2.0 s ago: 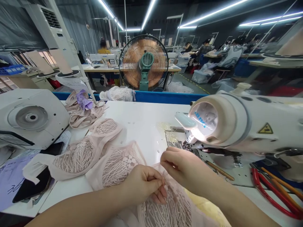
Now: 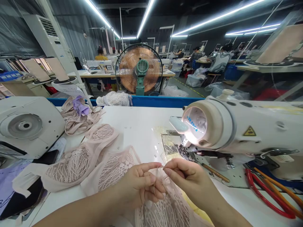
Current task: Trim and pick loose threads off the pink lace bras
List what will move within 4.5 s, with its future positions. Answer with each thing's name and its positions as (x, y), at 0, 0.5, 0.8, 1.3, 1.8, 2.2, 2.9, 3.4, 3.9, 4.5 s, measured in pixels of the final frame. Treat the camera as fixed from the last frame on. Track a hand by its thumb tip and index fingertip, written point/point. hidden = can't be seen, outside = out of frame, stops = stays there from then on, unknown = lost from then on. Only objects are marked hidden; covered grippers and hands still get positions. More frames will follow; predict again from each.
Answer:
sewing needle with thread: (156, 177) (157, 179) (157, 179) (156, 178) (157, 180) (157, 179) (156, 179) (156, 179) (156, 177) (150, 165)
left hand: (158, 177)/(163, 167) (159, 180)/(163, 179) (159, 179)/(162, 179) (161, 180)/(160, 180) (162, 184)/(160, 183) (163, 180)/(161, 184) (160, 184)/(158, 187) (161, 182)/(157, 185) (160, 182)/(157, 186) (153, 168)/(152, 175)
right hand: (165, 168)/(166, 176) (167, 167)/(167, 175) (168, 169)/(169, 178) (172, 181)/(173, 191) (160, 173)/(163, 182) (158, 174)/(163, 184) (169, 173)/(172, 183) (167, 169)/(171, 177) (164, 165)/(166, 173) (156, 186)/(152, 195)

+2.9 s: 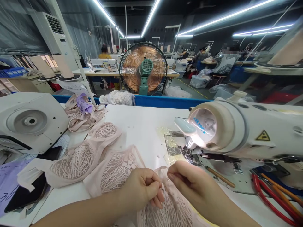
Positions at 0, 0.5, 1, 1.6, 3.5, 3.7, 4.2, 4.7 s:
sewing needle with thread: (160, 180) (161, 180) (160, 179) (155, 165) (155, 172) (153, 168) (153, 170) (159, 179)
left hand: (165, 185)/(162, 189) (165, 184)/(161, 187) (165, 184)/(161, 187) (158, 169)/(156, 176) (152, 177)/(156, 184) (150, 171)/(154, 176) (150, 175)/(155, 180) (156, 181)/(159, 188)
right hand: (174, 175)/(178, 185) (172, 170)/(176, 179) (169, 166)/(171, 175) (160, 187)/(156, 196) unknown

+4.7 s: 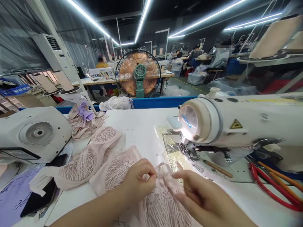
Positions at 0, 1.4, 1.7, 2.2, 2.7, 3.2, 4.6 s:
pink lace bra: (144, 189) (140, 186) (144, 195) (152, 196) (157, 188) (158, 192) (158, 192)
left hand: (154, 177)/(156, 182) (140, 160)/(141, 160) (118, 152)/(119, 154) (150, 149)/(145, 152) (166, 156)/(163, 159) (163, 165)/(164, 168) (163, 170)/(166, 169)
right hand: (170, 189)/(169, 182) (164, 166)/(167, 175) (166, 167)/(173, 169) (181, 173)/(179, 169) (168, 154)/(167, 160) (168, 164)/(172, 171) (169, 166)/(172, 175)

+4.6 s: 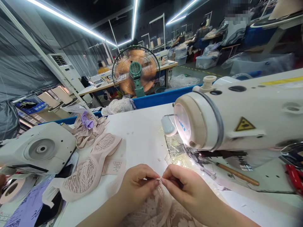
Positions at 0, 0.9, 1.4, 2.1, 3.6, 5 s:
right hand: (164, 178)/(169, 189) (166, 180)/(170, 191) (165, 178)/(170, 189) (166, 181)/(172, 191) (168, 181)/(169, 189) (168, 182)/(171, 191)

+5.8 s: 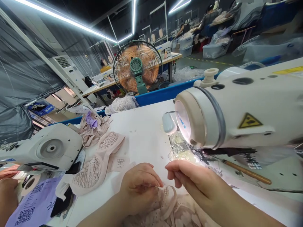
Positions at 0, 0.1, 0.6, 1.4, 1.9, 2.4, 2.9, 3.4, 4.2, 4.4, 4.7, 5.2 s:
pink lace bra: (163, 208) (164, 211) (159, 219) (161, 219) (163, 223) (162, 223) (164, 224) (161, 222) (151, 220) stops
left hand: (158, 188)/(161, 191) (159, 191)/(160, 194) (161, 198)/(159, 199) (162, 198)/(157, 198) (162, 205)/(159, 205) (162, 204)/(159, 205) (161, 205)/(160, 205) (162, 197)/(159, 201) (159, 197)/(159, 198) stops
right hand: (179, 171)/(169, 175) (179, 175)/(167, 177) (176, 188)/(168, 200) (178, 192)/(174, 207) (180, 193)/(180, 211) (180, 194)/(179, 211) (182, 196)/(181, 212) (178, 189)/(175, 205) (173, 192)/(170, 203) (174, 191)/(170, 201) (173, 190)/(170, 202) (174, 193)/(169, 203)

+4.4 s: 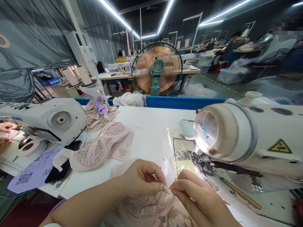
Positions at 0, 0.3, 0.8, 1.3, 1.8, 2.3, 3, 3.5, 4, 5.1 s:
pink lace bra: (154, 207) (153, 207) (153, 207) (153, 208) (152, 205) (151, 207) (144, 210) (144, 208) (144, 204) (147, 191)
left hand: (166, 189)/(165, 189) (165, 189)/(164, 190) (164, 190)/(164, 191) (166, 192)/(165, 191) (161, 186)/(162, 185) (158, 180)/(159, 181) (153, 173)/(153, 174) (149, 168)/(150, 170) (150, 168)/(151, 170) (153, 167)/(153, 168)
right hand: (179, 188)/(173, 196) (179, 187)/(174, 196) (180, 189)/(172, 196) (176, 187)/(172, 197) (174, 183)/(167, 189) (170, 178)/(164, 183) (167, 191)/(158, 193) unknown

